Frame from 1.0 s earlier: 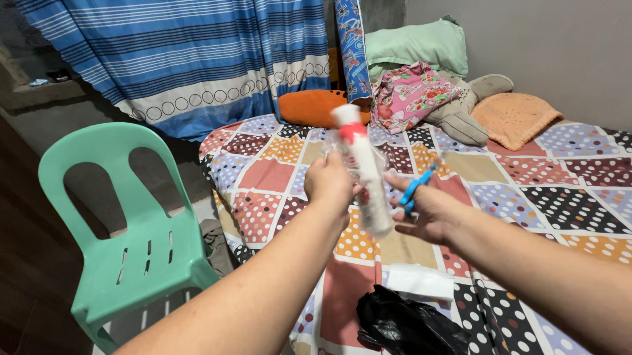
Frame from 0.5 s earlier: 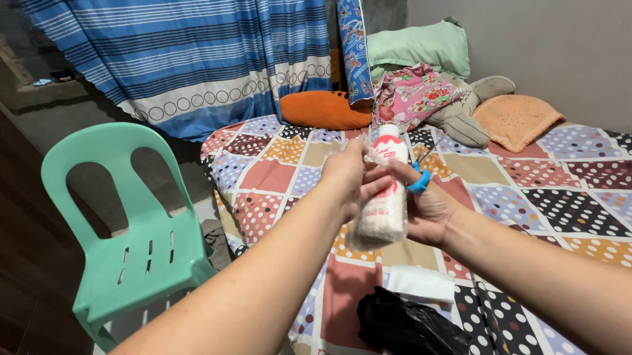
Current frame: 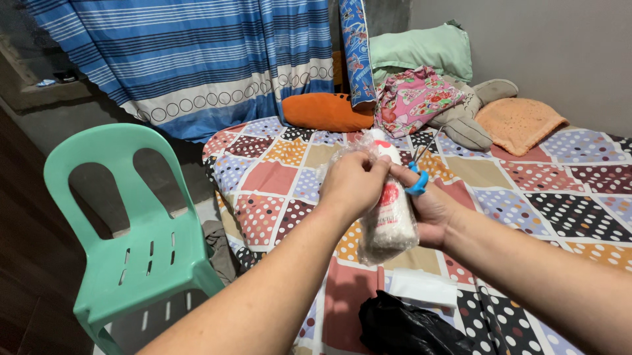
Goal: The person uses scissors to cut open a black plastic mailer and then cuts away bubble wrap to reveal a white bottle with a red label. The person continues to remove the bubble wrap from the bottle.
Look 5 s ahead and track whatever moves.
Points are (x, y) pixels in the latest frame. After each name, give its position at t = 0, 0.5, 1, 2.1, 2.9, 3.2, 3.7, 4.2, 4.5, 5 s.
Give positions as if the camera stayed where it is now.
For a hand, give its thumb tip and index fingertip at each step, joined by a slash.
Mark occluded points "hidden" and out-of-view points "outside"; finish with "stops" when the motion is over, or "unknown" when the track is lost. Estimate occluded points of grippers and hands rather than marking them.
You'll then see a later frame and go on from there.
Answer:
white bottle with red label: (389, 195) (393, 194) (406, 183) (397, 171) (397, 178) (411, 175) (417, 178) (386, 204) (405, 217) (411, 221)
blue-handled scissors: (417, 177) (431, 180) (454, 179) (446, 162) (448, 170) (466, 161) (473, 166) (416, 159) (420, 165) (418, 172)
clear bubble wrap: (385, 212) (394, 208) (410, 197) (398, 189) (387, 198) (404, 189) (409, 173) (377, 194) (395, 211) (407, 219)
left hand: (386, 160)/(376, 168) (367, 142)/(362, 159) (347, 121)/(335, 142) (355, 104)/(349, 132) (332, 95)/(335, 132) (353, 125)/(354, 133) (361, 108)/(364, 109) (349, 109)/(351, 115) (382, 134)/(375, 133) (380, 150)/(374, 147)
right hand: (389, 164)/(366, 180) (393, 158)/(364, 169) (416, 144)/(366, 165) (403, 146)/(361, 150) (406, 168)/(361, 156) (429, 155)/(367, 161) (442, 144)/(373, 165) (411, 139)/(361, 167) (391, 147)/(372, 183) (388, 153)/(378, 188)

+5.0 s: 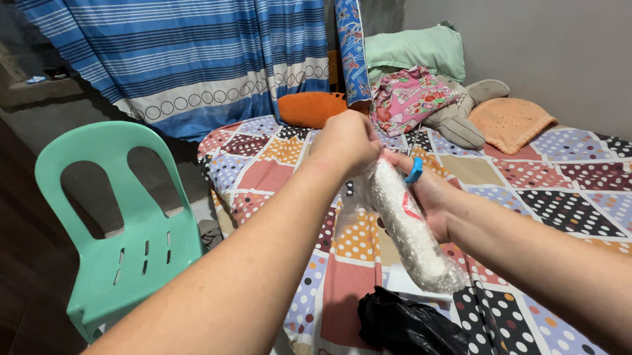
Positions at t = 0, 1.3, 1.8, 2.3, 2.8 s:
white bottle with red label: (407, 219) (401, 228) (422, 208) (409, 208) (407, 207)
blue-handled scissors: (414, 170) (412, 171) (439, 165) (422, 164) (422, 156)
clear bubble wrap: (403, 217) (403, 237) (424, 222) (413, 225) (409, 222)
left hand: (376, 148)/(371, 145) (391, 162)/(392, 159) (420, 175)/(411, 160) (396, 159)/(382, 154) (411, 154)/(401, 157)
right hand: (384, 151)/(374, 186) (388, 155)/(382, 181) (419, 143)/(398, 165) (402, 142)/(393, 173) (397, 138)/(388, 167)

